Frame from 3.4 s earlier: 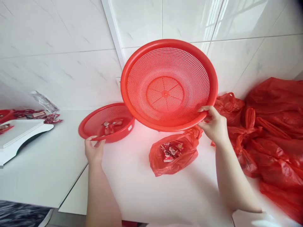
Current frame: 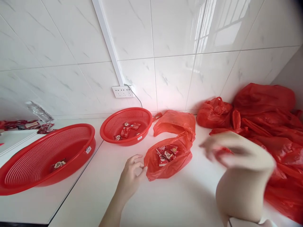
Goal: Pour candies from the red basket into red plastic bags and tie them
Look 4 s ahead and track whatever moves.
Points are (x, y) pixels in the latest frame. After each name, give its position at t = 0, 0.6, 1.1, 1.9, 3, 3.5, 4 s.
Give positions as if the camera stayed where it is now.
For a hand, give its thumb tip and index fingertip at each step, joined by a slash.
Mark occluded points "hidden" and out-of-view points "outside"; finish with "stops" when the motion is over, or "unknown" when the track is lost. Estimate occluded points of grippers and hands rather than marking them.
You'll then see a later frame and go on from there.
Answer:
red plastic bag: (168, 157) (168, 146) (168, 153) (156, 151) (161, 150) (172, 129) (167, 143)
left hand: (146, 167)/(145, 173) (146, 129)/(152, 120) (171, 147)/(171, 131) (156, 125)/(163, 126) (159, 133)/(162, 132) (144, 125)/(144, 133) (149, 130)/(146, 137)

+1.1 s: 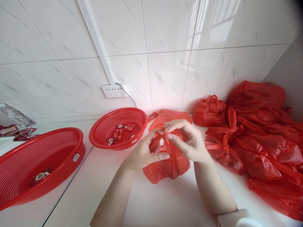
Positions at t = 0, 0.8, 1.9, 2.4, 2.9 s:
red plastic bag: (166, 161) (151, 157) (157, 157) (169, 133) (164, 148)
left hand: (169, 153)/(167, 135) (151, 129)/(158, 128) (155, 138)/(158, 136) (137, 130)/(138, 139) (143, 135)/(140, 142)
right hand: (170, 134)/(166, 133) (169, 140)/(164, 137) (165, 124)/(166, 129) (196, 110)/(198, 115) (181, 118)/(182, 123)

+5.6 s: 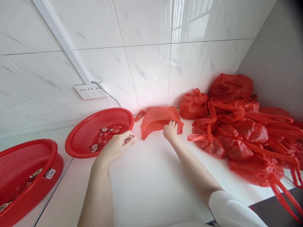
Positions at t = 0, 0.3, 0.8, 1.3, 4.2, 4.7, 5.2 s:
red plastic bag: hidden (165, 119) (164, 122) (161, 128) (142, 173) (140, 171) (132, 179)
left hand: (135, 139)/(135, 141) (136, 140)/(136, 142) (153, 146)/(154, 137) (144, 130)/(145, 121) (127, 184)/(137, 157) (119, 156)/(124, 157) (108, 154)/(109, 150)

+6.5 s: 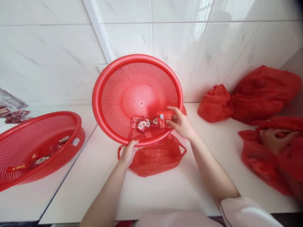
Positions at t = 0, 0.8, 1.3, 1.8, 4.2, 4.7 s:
red perforated plastic basket: (138, 101) (144, 103) (154, 104) (130, 99) (157, 107) (121, 97)
flat red candy packet: (165, 119) (155, 155) (155, 155) (155, 155) hidden hidden
dark red and white wrapped candy: hidden (148, 128) (148, 128) (157, 128) (154, 159) hidden
red wrapped candy: (135, 122) (135, 122) (135, 122) (135, 122) (168, 120) (150, 156)
left hand: (139, 140)/(140, 136) (142, 141)/(143, 138) (146, 144)/(147, 141) (135, 138)/(138, 135) (146, 144)/(146, 147) (130, 137)/(131, 130)
right hand: (168, 122)/(166, 109) (156, 131)/(155, 122) (158, 128)/(156, 124) (163, 129)/(161, 128) (170, 110)/(166, 117) (154, 137)/(152, 134)

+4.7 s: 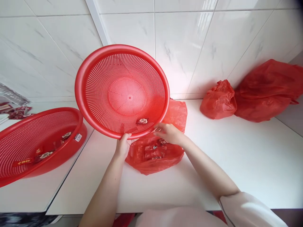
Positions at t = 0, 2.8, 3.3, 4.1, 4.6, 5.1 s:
red perforated plastic basket: (40, 144) hidden hidden (124, 108) stops
red perforated plastic basket: (123, 92) (11, 164) (26, 148) (18, 133) stops
red plastic bag: (154, 154) (154, 154) (154, 154) (154, 154) (171, 152) (160, 154)
right hand: (155, 133)/(153, 130) (82, 156)/(85, 146) (73, 152)/(71, 136) (184, 144)/(177, 132) (173, 123)/(169, 123) (169, 125)/(161, 123)

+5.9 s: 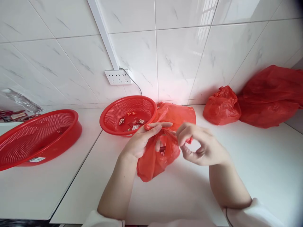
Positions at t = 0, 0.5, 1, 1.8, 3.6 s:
red plastic bag: (157, 155) (162, 143) (167, 156) (171, 145) outside
left hand: (162, 126)/(171, 126) (149, 137)/(161, 133) (160, 134)/(163, 135) (134, 130)/(137, 137) (149, 133)/(153, 136)
right hand: (184, 141)/(184, 142) (171, 121)/(164, 114) (166, 125)/(164, 119) (207, 100)/(194, 108) (210, 135)/(204, 134)

